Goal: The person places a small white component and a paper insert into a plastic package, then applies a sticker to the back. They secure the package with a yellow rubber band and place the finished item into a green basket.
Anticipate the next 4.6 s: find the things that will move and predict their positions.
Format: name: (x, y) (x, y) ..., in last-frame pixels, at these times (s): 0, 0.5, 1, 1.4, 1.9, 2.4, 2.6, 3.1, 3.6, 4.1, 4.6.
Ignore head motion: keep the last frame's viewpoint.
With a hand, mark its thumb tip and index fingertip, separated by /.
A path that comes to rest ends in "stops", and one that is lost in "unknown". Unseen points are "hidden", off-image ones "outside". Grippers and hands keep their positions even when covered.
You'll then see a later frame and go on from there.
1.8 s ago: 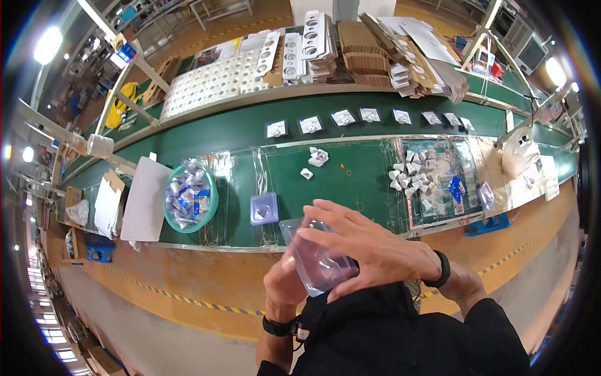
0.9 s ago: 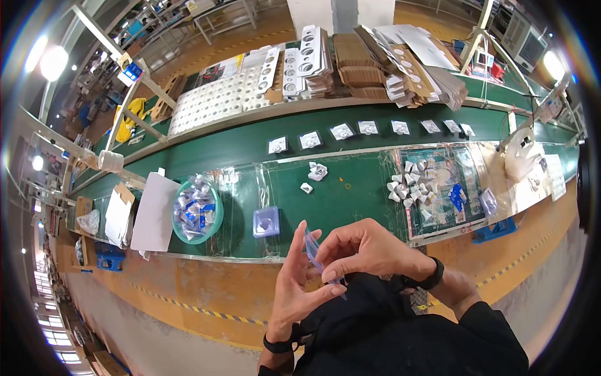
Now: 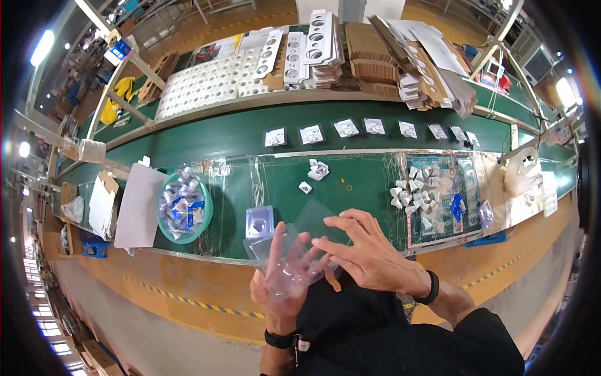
clear plastic blister cover: (317, 226) (280, 143) (275, 139) stops
clear plastic blister cover: hidden hidden hidden hidden hidden hidden (285, 196) (325, 142) (309, 133) (310, 137) (313, 137)
clear plastic blister covers: (282, 261) (223, 208) (211, 201) (222, 178) (302, 200) (301, 194) (284, 197) (249, 209) (251, 212) (251, 193) (273, 159)
left hand: (255, 272)/(284, 225) (211, 201)/(216, 189) (199, 193)/(209, 190) (210, 172)/(221, 166) (307, 208)/(291, 173) (296, 203)/(289, 171) (283, 208)/(275, 175) (246, 209)/(238, 193) (246, 206)/(241, 205) (245, 179)/(244, 185) (256, 162)/(267, 152)
right hand: (338, 261)/(321, 244) (277, 145)/(277, 139) (269, 139)/(271, 137) (218, 187)/(225, 174) (319, 222)/(313, 208) (318, 198)/(306, 195) (292, 211)/(286, 197) (323, 155)/(324, 147) (312, 134)/(314, 131) (310, 139)/(313, 135) (279, 174)/(282, 163)

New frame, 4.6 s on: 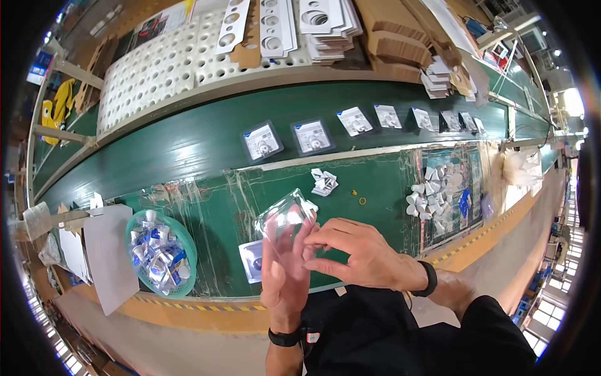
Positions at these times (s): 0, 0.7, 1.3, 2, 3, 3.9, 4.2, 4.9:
clear plastic blister covers: (287, 224) (353, 140) (353, 123) stops
clear plastic blister cover: hidden hidden hidden (486, 204) (507, 210) (427, 174) (419, 137) (386, 117)
left hand: (276, 266)/(275, 213) (333, 226)/(335, 222) (309, 230)/(311, 227) (460, 238)/(454, 233) (517, 219)/(512, 211) (436, 199)/(434, 204) (409, 200)/(408, 205) (373, 231)/(373, 233)
right hand: (312, 264)/(313, 246) (367, 156)/(365, 146) (360, 128)/(361, 121) (486, 216)/(496, 200) (520, 220)/(526, 208) (456, 177)/(442, 179) (427, 147)/(427, 141) (394, 124)/(397, 118)

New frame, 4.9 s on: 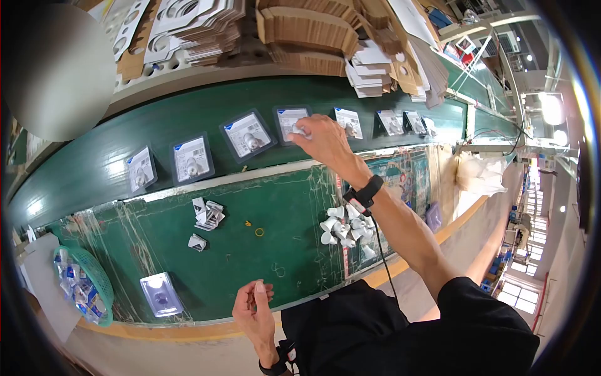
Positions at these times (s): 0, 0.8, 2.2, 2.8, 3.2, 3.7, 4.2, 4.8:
stack of clear blister covers: hidden (439, 213) (484, 289) (453, 325) (422, 322) (397, 305) (357, 291) (361, 266)
left hand: (257, 284)/(261, 283) (428, 256)/(424, 255) (490, 304)/(475, 267) (461, 333)/(452, 295) (430, 326)/(409, 302) (413, 314)/(384, 284) (366, 304)/(329, 272) (374, 276)/(334, 239)
right hand: (297, 136)/(303, 128) (435, 229)/(447, 208) (484, 308)/(482, 288) (466, 314)/(462, 311) (432, 322)/(426, 318) (404, 312)/(395, 305) (381, 295)/(371, 288) (386, 269)/(379, 258)

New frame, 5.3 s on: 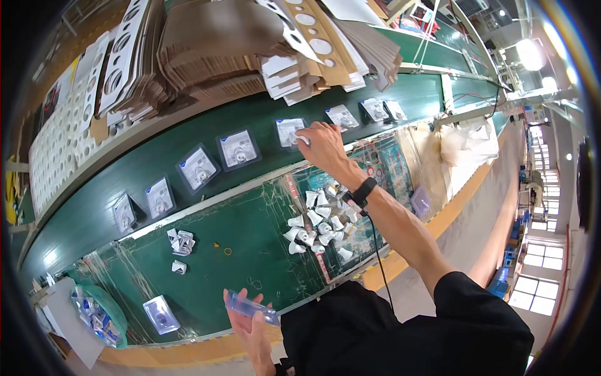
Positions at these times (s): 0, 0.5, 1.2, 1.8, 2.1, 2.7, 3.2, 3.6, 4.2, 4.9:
stack of clear blister covers: (252, 308) (255, 281) (413, 255) (406, 241) (376, 234) (352, 235) (303, 281) (325, 246) (431, 234) (458, 219)
clear plastic blister cover: hidden hidden hidden hidden (363, 237) (367, 185) (339, 118) (341, 119) stops
left hand: (259, 311)/(227, 291) (262, 287)/(231, 260) (437, 269)/(382, 229) (417, 247)/(374, 219) (388, 240)/(348, 214) (364, 238)/(325, 217) (311, 281)/(279, 270) (337, 245)/(296, 228) (455, 246)/(399, 210) (468, 224)/(434, 203)
right hand: (302, 141)/(300, 136) (289, 222)/(284, 204) (431, 276)/(408, 254) (431, 255)/(418, 244) (406, 239)/(389, 236) (390, 194)/(386, 184) (353, 123)/(348, 118) (356, 124)/(352, 121) (451, 256)/(430, 236) (471, 235)/(462, 223)

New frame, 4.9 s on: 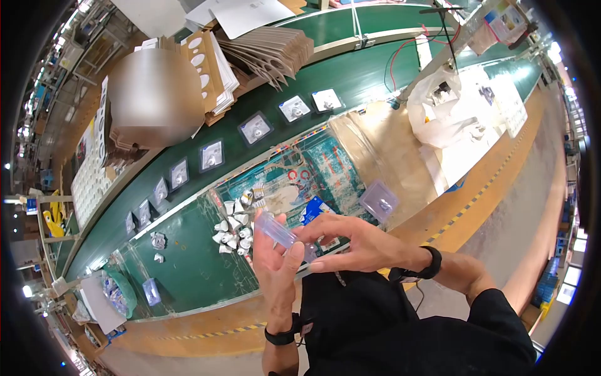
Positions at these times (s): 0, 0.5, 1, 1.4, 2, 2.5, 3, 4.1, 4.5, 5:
stack of clear blister covers: (284, 236) (244, 221) (240, 229) (234, 241) (237, 239) (244, 203) (324, 211) (293, 202) (275, 196) (263, 228)
clear plastic blister cover: (286, 236) (262, 200) (301, 95) (286, 106) (290, 107) stops
clear plastic blister cover: hidden hidden hidden hidden hidden hidden hidden (298, 203) (311, 113) (325, 100)
left hand: (300, 246)/(261, 213) (245, 225)/(233, 200) (248, 233)/(228, 216) (240, 246)/(223, 231) (244, 243)/(226, 228) (242, 206)/(239, 193) (340, 227)/(301, 185) (303, 207)/(280, 183) (277, 201)/(262, 182) (263, 230)/(251, 216)
right hand: (316, 263)/(299, 242) (283, 202)/(282, 206) (294, 107)/(294, 106) (284, 117)/(285, 116) (289, 110)/(291, 106) (255, 189)/(263, 174) (350, 239)/(343, 225) (311, 215)/(305, 203) (323, 121)/(323, 117) (325, 104)/(326, 102)

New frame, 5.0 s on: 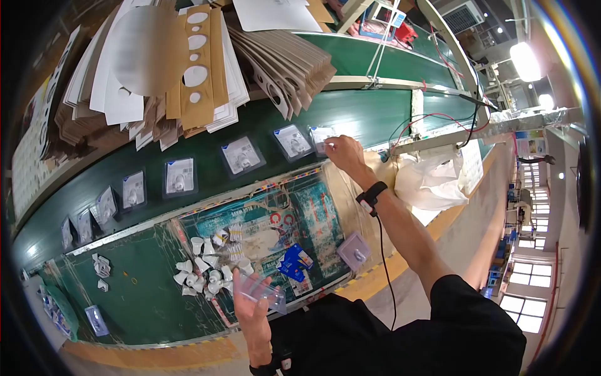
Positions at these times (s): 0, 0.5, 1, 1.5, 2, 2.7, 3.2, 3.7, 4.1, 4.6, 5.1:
stack of clear blister covers: (260, 291) (305, 290) (361, 290) (356, 252) (353, 252) (353, 249) (355, 252) (353, 255) (351, 257) stops
left hand: (268, 299)/(237, 271) (318, 302)/(287, 262) (360, 288)/(359, 281) (335, 290)/(324, 280) (275, 318)/(269, 309) (234, 317)/(231, 309) (241, 321)/(235, 312) (244, 334)/(235, 325) (197, 354)/(188, 347) (82, 300)/(73, 292) (62, 245)/(58, 237)
right hand: (327, 146)/(326, 143) (355, 246)/(347, 237) (385, 282)/(379, 279) (373, 256)/(370, 251) (369, 253)/(367, 249) (367, 252)/(366, 250) (374, 256)/(372, 252) (372, 245)/(374, 240) (347, 270)/(345, 264) (213, 339)/(210, 333) (145, 361)/(143, 355)

